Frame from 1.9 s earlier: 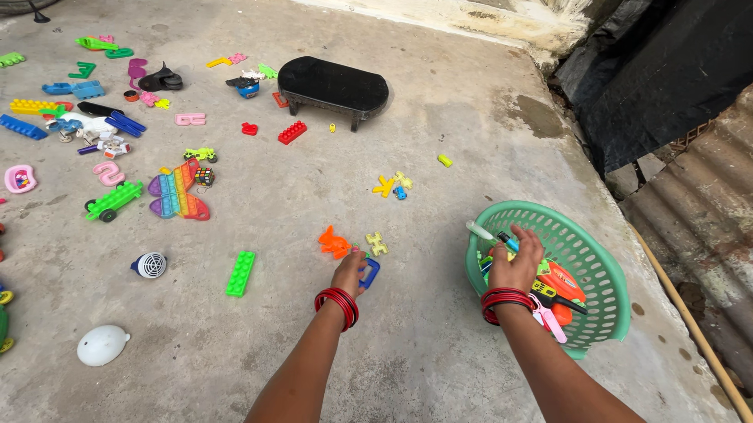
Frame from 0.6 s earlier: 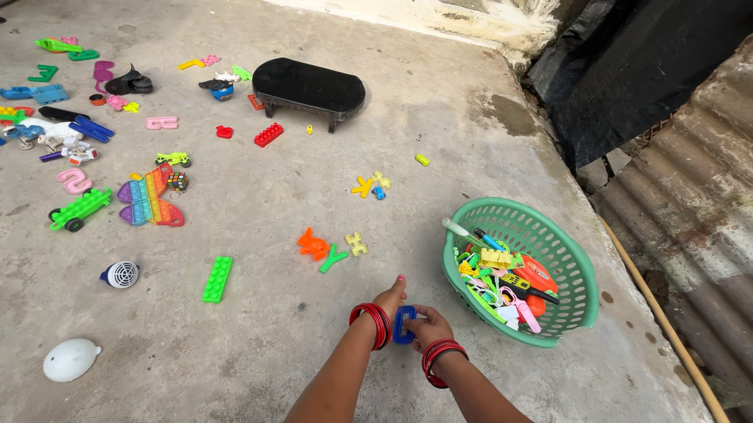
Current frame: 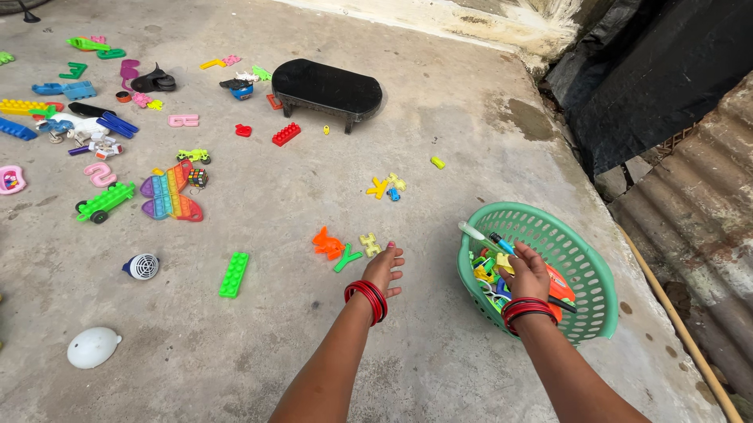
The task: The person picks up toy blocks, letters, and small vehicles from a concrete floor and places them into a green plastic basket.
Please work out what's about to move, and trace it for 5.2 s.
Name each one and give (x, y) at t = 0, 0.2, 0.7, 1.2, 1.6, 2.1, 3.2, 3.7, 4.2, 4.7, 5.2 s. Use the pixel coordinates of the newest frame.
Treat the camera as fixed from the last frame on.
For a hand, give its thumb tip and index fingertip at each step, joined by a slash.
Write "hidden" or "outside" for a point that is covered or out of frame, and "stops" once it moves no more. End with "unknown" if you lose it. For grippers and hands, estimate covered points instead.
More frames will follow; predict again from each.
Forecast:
blue letter O: (490, 301) (517, 292) stops
pale yellow letter H: (369, 244) (369, 244) (367, 241) (379, 275) (404, 314) (506, 269) (526, 276) stops
orange plastic animal toy: (327, 244) (327, 244) (327, 244) (327, 244) (327, 244) (327, 244) (327, 244) (331, 252) (366, 287) (526, 259) (554, 284)
left hand: (392, 244)/(401, 252) (365, 247)/(369, 253) (360, 250)/(361, 251) (366, 249)/(362, 253) (398, 278)/(400, 284) (446, 243)/(457, 247) (316, 242)/(311, 244) (312, 249)/(320, 251) (357, 287)/(355, 279) (454, 257)/(447, 246) (370, 257)/(363, 251)
right hand: (512, 257)/(517, 245) (444, 248)/(441, 236) (375, 284)/(372, 249) (382, 285)/(383, 265) (396, 316)/(397, 304) (491, 276)/(512, 259) (340, 275)/(349, 234) (334, 288)/(339, 253) (370, 302)/(376, 287) (514, 266)/(528, 260) (420, 278)/(418, 252)

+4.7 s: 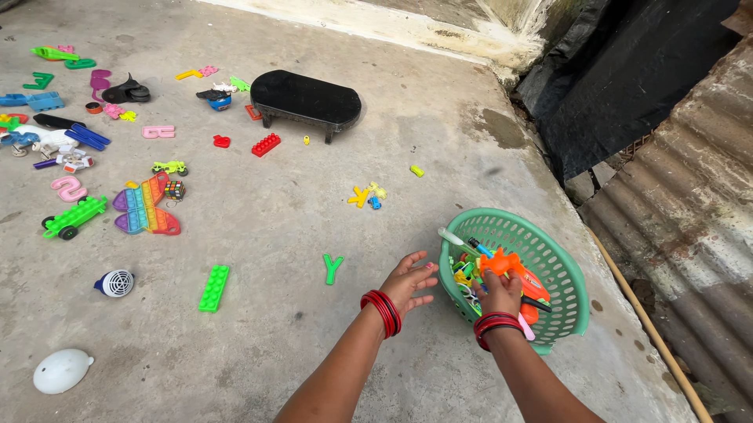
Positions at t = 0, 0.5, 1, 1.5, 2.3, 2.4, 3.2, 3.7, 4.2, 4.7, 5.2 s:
green plastic basket: (518, 275) (518, 275) (518, 275) (518, 275) (518, 275) (518, 275) (426, 258) (347, 244) (335, 237) stops
blue letter O: (494, 295) (494, 295) (494, 295) (494, 295) (494, 295) (494, 295) (408, 280) (329, 269) (322, 269) stops
pale yellow letter H: (501, 280) (501, 280) (501, 280) (501, 280) (501, 280) (501, 280) (414, 260) (340, 246) (327, 244) stops
orange plastic animal toy: (500, 263) (527, 286) (527, 286) (527, 286) (527, 286) (527, 286) (441, 262) (363, 246) (354, 241) stops
green letter Y: (332, 267) (332, 267) (340, 259) (367, 288) (494, 249) (494, 249) (409, 232) (336, 222) (325, 218) stops
long green building block: (214, 288) (214, 288) (214, 288) (214, 288) (214, 288) (214, 288) (214, 288) (214, 288) (218, 273) (306, 355) (260, 354)
left hand: (431, 264)/(425, 254) (350, 267)/(343, 261) (333, 257)/(330, 261) (352, 273)/(357, 281) (393, 242)/(402, 247) (379, 239)/(389, 244) (307, 245)/(312, 250) (258, 234)/(266, 231) (224, 278)/(221, 257) (304, 338)/(310, 326) (281, 317)/(278, 315)
right hand: (489, 270)/(503, 264) (400, 285)/(397, 260) (331, 300)/(339, 267) (367, 303)/(364, 295) (551, 317)/(588, 314) (542, 327)/(580, 337) (445, 318)/(478, 298) (378, 302)/(410, 271) (400, 294)/(389, 299) (325, 334)/(326, 339) (277, 331)/(278, 312)

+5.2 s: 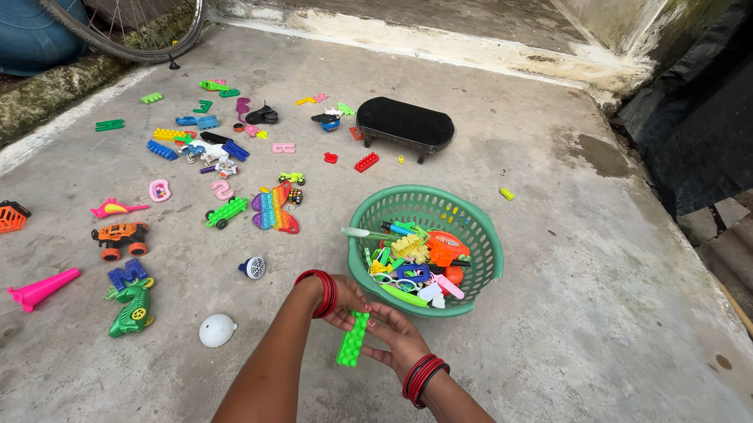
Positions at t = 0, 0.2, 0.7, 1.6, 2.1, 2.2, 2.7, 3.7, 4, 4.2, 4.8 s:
green plastic basket: (425, 248) (425, 248) (425, 248) (443, 278) (547, 260) (499, 299) (314, 268) (389, 303) (400, 305) stops
blue letter O: (413, 273) (413, 273) (413, 273) (450, 313) hidden hidden hidden hidden hidden hidden hidden
orange plastic animal toy: (442, 253) (442, 253) (442, 253) (471, 279) (581, 267) (564, 312) (360, 278) (409, 332) stops
long green building block: (353, 338) (387, 275) (408, 267) (432, 301) (529, 308) (487, 381) (255, 376) (336, 372) stops
left hand: (370, 311)/(366, 309) (378, 255)/(376, 251) (383, 280)/(380, 263) (415, 341)/(419, 339) (477, 399)/(482, 399) outside outside outside/(134, 419) outside outside outside
right hand: (370, 320)/(369, 306) (390, 300)/(396, 276) (434, 339)/(435, 300) (475, 349)/(464, 344) outside/(559, 417) outside outside outside/(362, 385) outside/(210, 383) outside outside

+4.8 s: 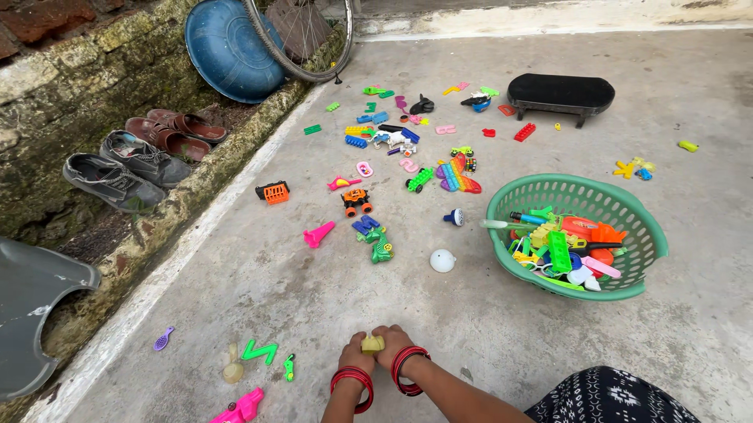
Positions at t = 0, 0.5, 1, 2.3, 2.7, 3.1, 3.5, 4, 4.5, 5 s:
pale yellow building block: (373, 343) (533, 207) (572, 204) stops
small green and magenta toy: outside outside outside (529, 206) (484, 206) stops
small green toy vehicle: (289, 368) (289, 368) (289, 368) (289, 368) (289, 368) (314, 347) (378, 318) (459, 260) (532, 207) (532, 207)
green zigzag letter: (260, 352) (260, 352) (260, 352) (260, 352) (260, 352) (260, 352) (260, 352) (260, 352) (280, 327) (351, 320)
left hand: (368, 351)/(362, 331) (458, 290)/(454, 266) (407, 370)/(395, 377) (353, 290)/(354, 291) (264, 327)/(263, 329) (304, 330)/(307, 330) (365, 297)/(368, 297) (380, 273)/(384, 273) (268, 325)/(264, 326) (335, 304)/(340, 310)
right hand: (375, 350)/(375, 331) (527, 214)/(546, 203) (432, 379)/(429, 378) (517, 229)/(517, 223) (362, 310)/(359, 312) (328, 323)/(328, 331) (378, 316)/(376, 306) (543, 219)/(553, 207) (356, 296)/(353, 294) (367, 307)/(366, 310)

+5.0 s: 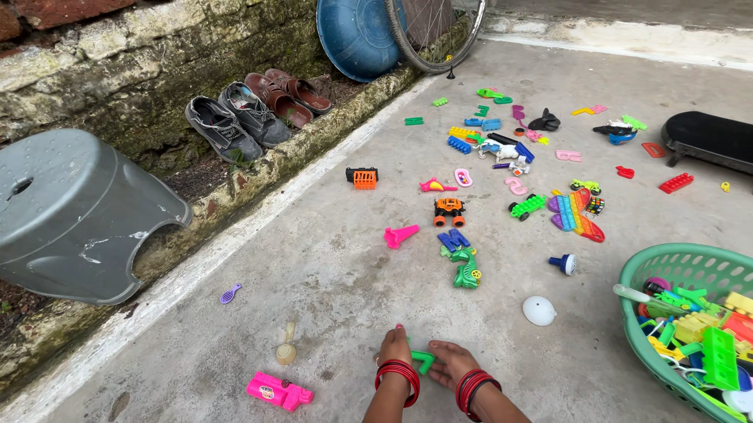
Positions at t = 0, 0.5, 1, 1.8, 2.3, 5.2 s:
green plastic basket: (699, 324) (699, 324) (699, 324) (699, 324) (699, 324) (567, 291)
orange plastic animal toy: outside outside hidden hidden hidden (597, 285)
long green building block: (720, 358) (720, 358) (720, 358) (720, 358) hidden (565, 333)
pale yellow building block: (740, 303) (740, 303) hidden hidden hidden (547, 247)
green zigzag letter: (421, 361) (649, 275) (688, 300) (688, 300) hidden (512, 259)
translucent beige scoop: (286, 349) (286, 349) hidden hidden (690, 296) (530, 284)
pink toy with sticker: (279, 391) (279, 391) (279, 391) (279, 391) (279, 391) (505, 290)
left hand: (398, 329)/(400, 335) (499, 280)/(500, 279) (304, 328)/(293, 329) (467, 327)/(462, 320) (401, 307)/(399, 303) (434, 322)/(429, 319)
right hand: (433, 344)/(429, 344) (663, 282)/(659, 277) (598, 298)/(594, 288) (476, 336)/(469, 335) (683, 293)/(694, 286) (638, 338)/(648, 326)

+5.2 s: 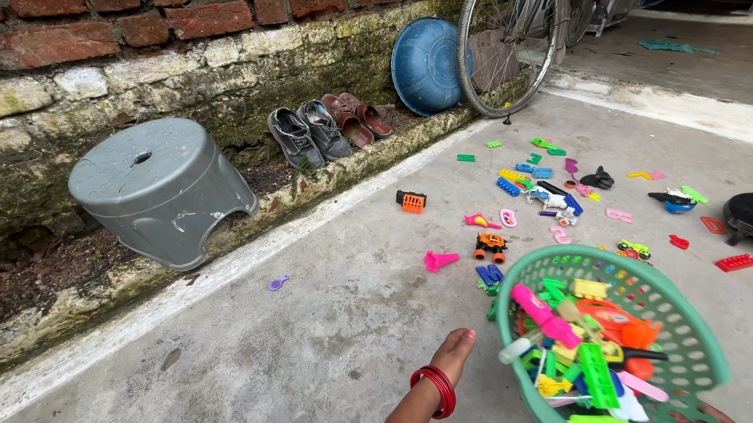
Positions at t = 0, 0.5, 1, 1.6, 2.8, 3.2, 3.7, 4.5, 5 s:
green plastic basket: (606, 335) (420, 314) (394, 301) (394, 298) (381, 278) (382, 274) (380, 273) stops
orange plastic animal toy: (639, 334) (451, 286) (428, 273) (428, 273) (413, 253) (413, 250) stops
long green building block: (598, 375) (424, 335) (408, 319) (408, 320) (396, 295) (397, 291) stops
pale yellow building block: (591, 289) (410, 269) (386, 261) (385, 262) (373, 244) (373, 241) stops
green zigzag letter: (553, 291) (388, 278) (366, 271) (365, 271) (355, 253) (356, 250) stops
pink toy with sticker: (544, 315) (380, 300) (357, 291) (357, 291) (348, 271) stops
left hand: (471, 330)/(464, 330) (354, 322)/(351, 318) (339, 322)/(311, 295) (360, 315)/(316, 283) (342, 294)/(308, 266) (347, 295)/(309, 264) stops
right hand: (677, 394)/(690, 386) (485, 337)/(488, 318) (456, 324)/(474, 299) (455, 324)/(472, 302) (439, 299)/(455, 275) (440, 295)/(455, 271) (437, 292)/(452, 268) stops

